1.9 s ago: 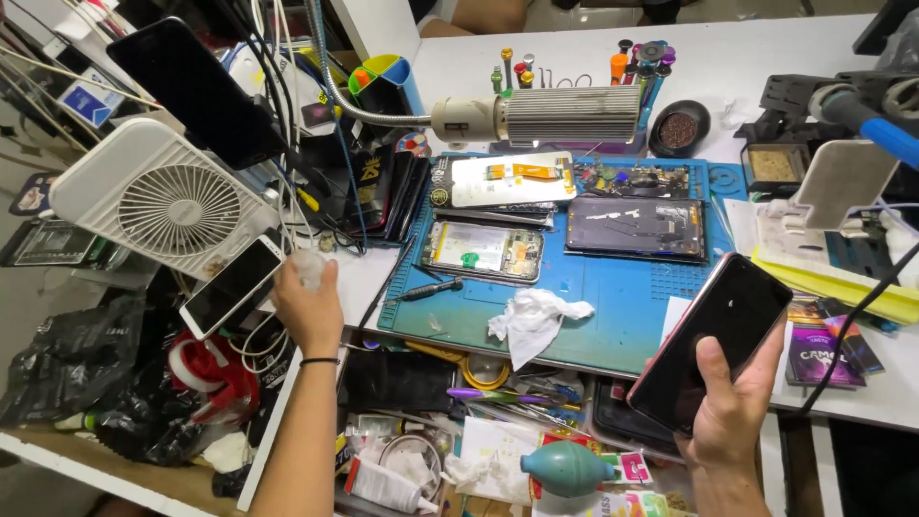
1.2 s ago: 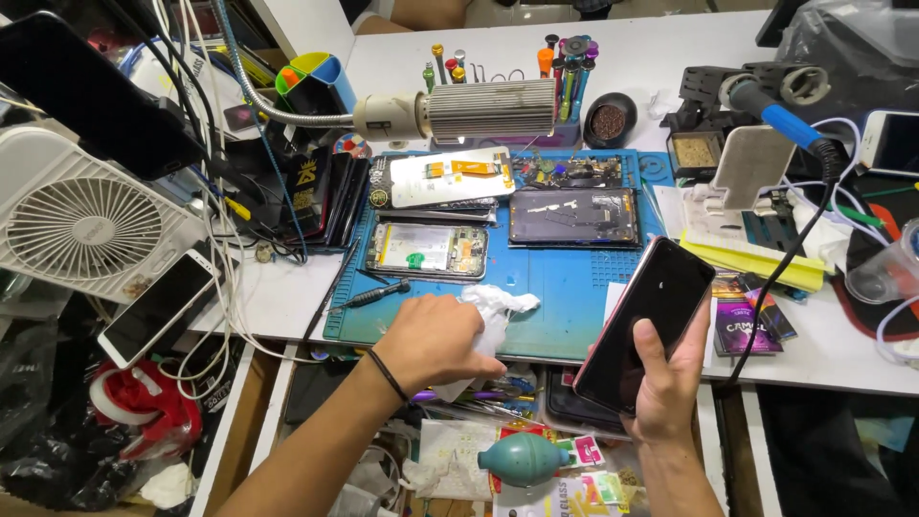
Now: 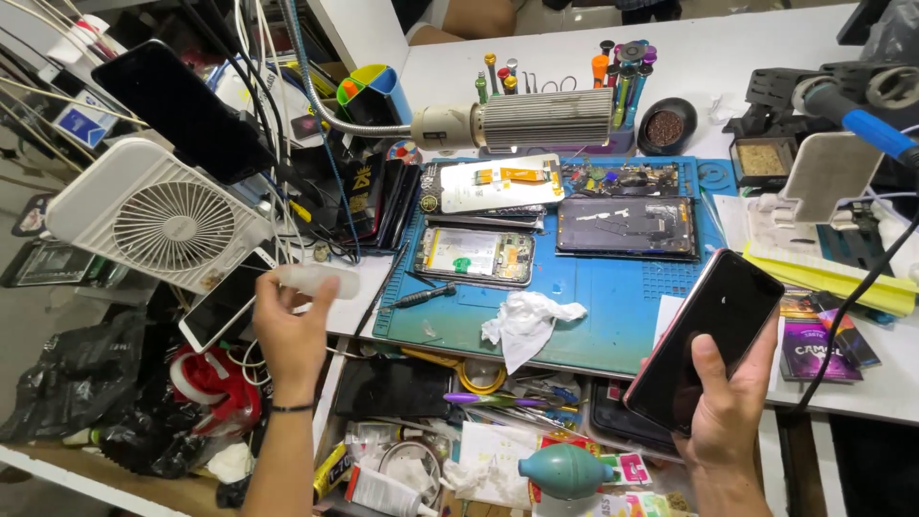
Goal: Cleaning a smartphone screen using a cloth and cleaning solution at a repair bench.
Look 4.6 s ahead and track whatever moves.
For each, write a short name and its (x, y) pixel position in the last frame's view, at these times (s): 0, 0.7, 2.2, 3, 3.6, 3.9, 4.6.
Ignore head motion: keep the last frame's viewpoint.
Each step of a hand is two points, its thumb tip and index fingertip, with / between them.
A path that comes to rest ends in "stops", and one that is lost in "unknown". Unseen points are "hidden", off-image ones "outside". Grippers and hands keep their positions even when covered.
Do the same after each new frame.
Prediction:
black smartphone with red edges: (704, 342) (701, 345) (688, 348) (686, 355) (654, 357) (644, 354) (672, 352)
white cleaning cloth: (526, 325) (486, 332) (530, 417) (593, 415) (597, 387) (597, 366) (546, 459)
left hand: (335, 283)/(302, 274) (576, 321)/(572, 308) (533, 352)/(539, 348) (629, 379)/(626, 378) (616, 354)/(611, 361) (612, 333)/(609, 340) (576, 422)/(574, 423)
right hand: (702, 332)/(770, 282) (700, 336)/(767, 287) (693, 342)/(747, 300) (681, 352)/(753, 305) (653, 348)/(718, 301) (639, 346)/(703, 294) (681, 343)/(734, 307)

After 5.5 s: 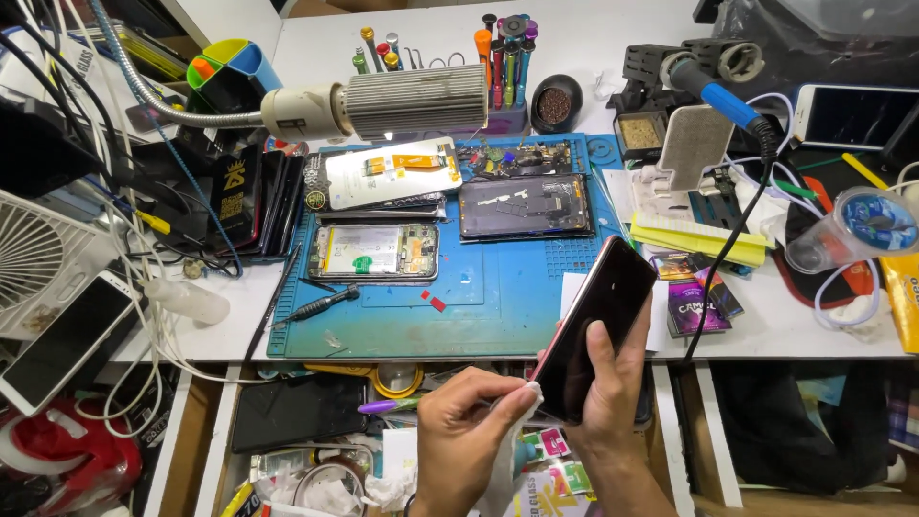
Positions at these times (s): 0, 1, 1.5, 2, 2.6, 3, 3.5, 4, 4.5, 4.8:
black smartphone with red edges: (590, 330) (567, 342) (555, 343) (598, 326) (615, 332) (616, 336) (596, 335) (573, 344) (586, 338) (562, 346)
white cleaning cloth: (504, 457) (489, 419) (511, 340) (450, 474) (518, 444) (538, 443) (486, 437) (478, 446) (479, 463) (478, 410)
left hand: (534, 392)/(530, 385) (525, 349)/(520, 361) (544, 261)/(537, 277) (456, 422)/(454, 433) (538, 386)/(532, 376) (544, 374)/(538, 365) (499, 371)/(506, 360) (523, 364)/(519, 365) (511, 396)/(508, 400) (526, 339)/(522, 344)
right hand: (593, 323)/(641, 273) (562, 338)/(625, 285) (552, 341)/(607, 283) (604, 320)/(648, 274) (625, 314)/(645, 283) (623, 325)/(676, 294) (601, 320)/(645, 278) (571, 339)/(641, 288) (584, 332)/(649, 281) (559, 345)/(625, 287)

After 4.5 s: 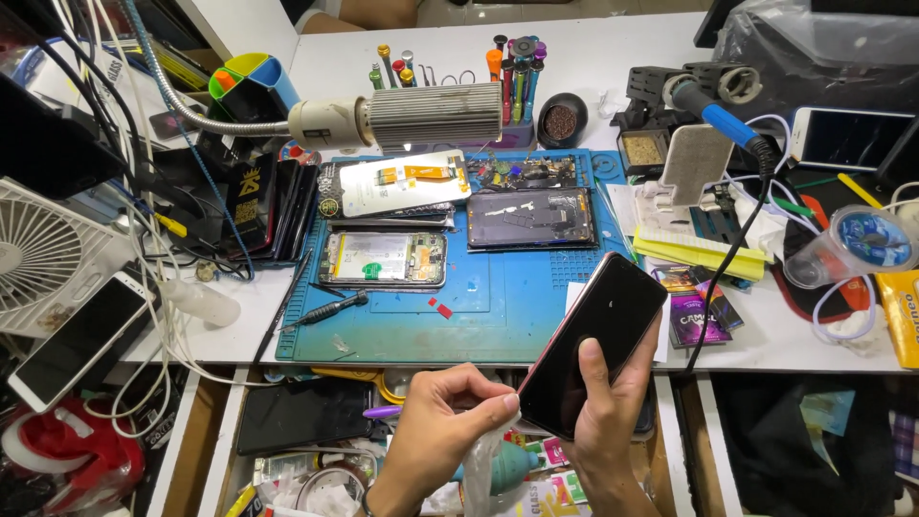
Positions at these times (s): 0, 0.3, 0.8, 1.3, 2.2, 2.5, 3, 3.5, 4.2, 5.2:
black smartphone with red edges: (592, 346) (567, 353) (549, 357) (543, 358) (525, 371) (528, 367) (534, 371) (547, 370) (585, 344) (608, 340)
white cleaning cloth: (485, 467) (486, 414) (483, 399) (476, 412) (473, 353) (466, 359) (480, 385) (462, 349) (502, 444) (456, 457)
left hand: (517, 401)/(514, 406) (533, 346)/(528, 351) (521, 323)/(517, 327) (512, 329)/(511, 334) (504, 262)/(500, 273) (481, 281)/(479, 281) (507, 305)/(508, 282) (472, 284)/(481, 281) (544, 373)/(535, 376) (493, 400)/(487, 393)
right hand: (590, 339)/(653, 292) (565, 352)/(629, 297) (543, 353)/(603, 294) (536, 353)/(593, 294) (518, 368)/(566, 298) (524, 362)/(569, 297) (528, 368)/(572, 295) (547, 360)/(571, 290) (589, 337)/(627, 279) (614, 333)/(672, 291)

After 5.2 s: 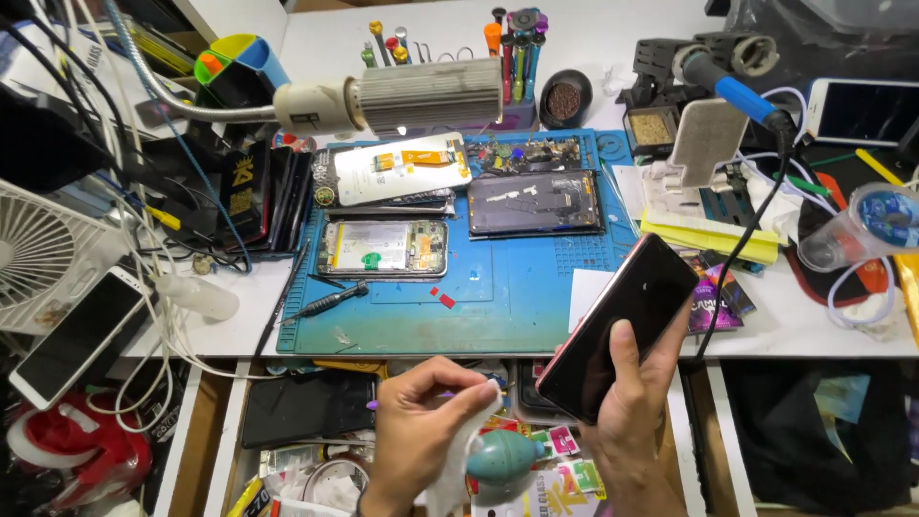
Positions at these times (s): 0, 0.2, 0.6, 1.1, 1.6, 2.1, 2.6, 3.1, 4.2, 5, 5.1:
black smartphone with red edges: (616, 329) (620, 332) (624, 334) (604, 339) (585, 333) (518, 409) (520, 356) (539, 366) (595, 339) (586, 343) (587, 343)
white cleaning cloth: (459, 452) (523, 453) (533, 445) (523, 435) (479, 314) (463, 311) stops
translucent squeeze bottle: (201, 297) (201, 297) (201, 297) (201, 297) (201, 297) (201, 297) (201, 297) (201, 297) (201, 297) (393, 410) (404, 406)
left hand: (497, 391)/(490, 384) (548, 394)/(536, 373) (535, 382)/(535, 387) (533, 374)/(534, 382) (472, 250)/(475, 246) (504, 362)/(498, 259) (502, 405)/(445, 349) (558, 447)/(452, 366) (278, 331)/(228, 301) (426, 439)/(409, 397) (434, 434)/(412, 396)
right hand: (622, 322)/(683, 276) (623, 321)/(685, 278) (622, 334)/(696, 293) (595, 336)/(664, 284) (585, 325)/(646, 275) (520, 403)/(529, 294) (544, 347)/(542, 291) (549, 345)/(538, 310) (605, 319)/(659, 258) (607, 322)/(588, 304) (608, 321)/(588, 304)

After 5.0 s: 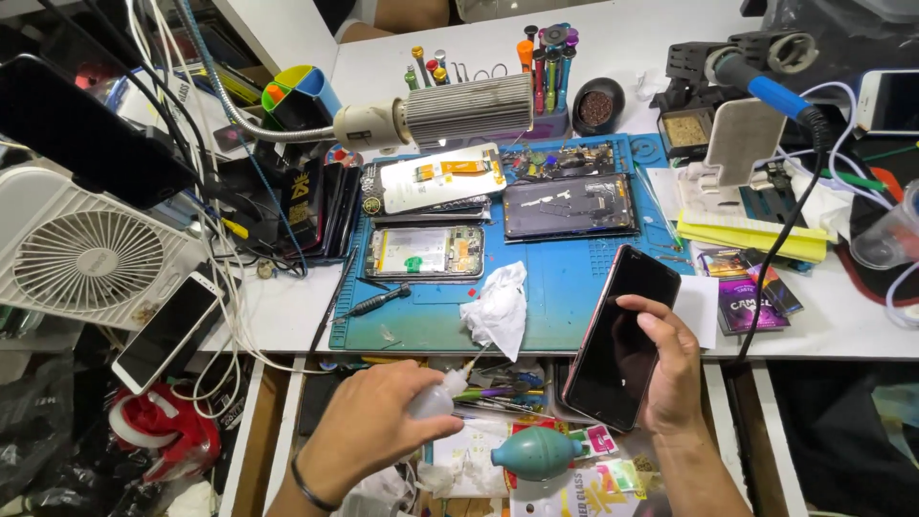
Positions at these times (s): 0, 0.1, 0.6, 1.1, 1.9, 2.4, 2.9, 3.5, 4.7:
white cleaning cloth: (497, 309) (497, 309) (497, 309) (497, 309) (504, 297) (495, 309) (494, 305) (496, 302) (466, 314)
translucent squeeze bottle: (434, 401) (444, 397) (448, 388) (334, 340) (268, 298) stops
left hand: (465, 428)/(448, 390) (472, 423)/(452, 388) (470, 420)/(428, 405) (355, 357)/(339, 320) (505, 348)/(517, 326) (475, 261)/(495, 251) (493, 341)/(491, 302) (458, 338)/(489, 322) (462, 299)/(451, 245)

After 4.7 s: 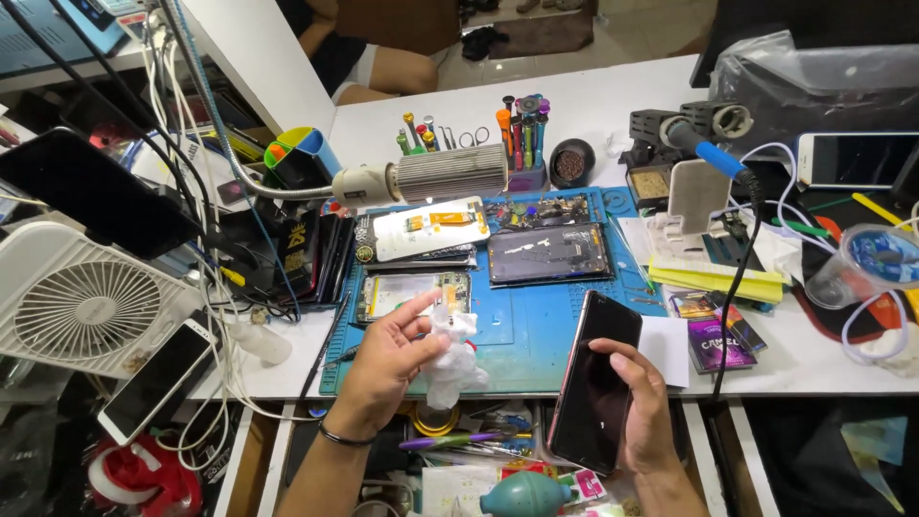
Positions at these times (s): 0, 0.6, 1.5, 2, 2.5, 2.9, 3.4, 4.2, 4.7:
black smartphone with red edges: (595, 382) (590, 385) (603, 379) (589, 393) (572, 401) (578, 399) (570, 401) (611, 381) (623, 380)
white cleaning cloth: (452, 356) (404, 344) (521, 451) (530, 437) (540, 387) (536, 419) (535, 394) (533, 445) (533, 486)
left hand: (448, 342)/(438, 291) (402, 304)/(408, 285) (557, 438)/(553, 436) (555, 411)/(539, 424) (556, 347)/(545, 357) (552, 372)/(541, 385) (542, 350)/(537, 360) (455, 504)/(452, 503) (548, 453)/(542, 446)
right hand: (612, 360)/(592, 346) (608, 362)/(587, 348) (601, 363)/(603, 348) (583, 374)/(611, 323) (567, 381)/(622, 316) (571, 378)/(631, 314) (559, 380)/(617, 311) (614, 355)/(668, 313) (632, 360)/(692, 320)

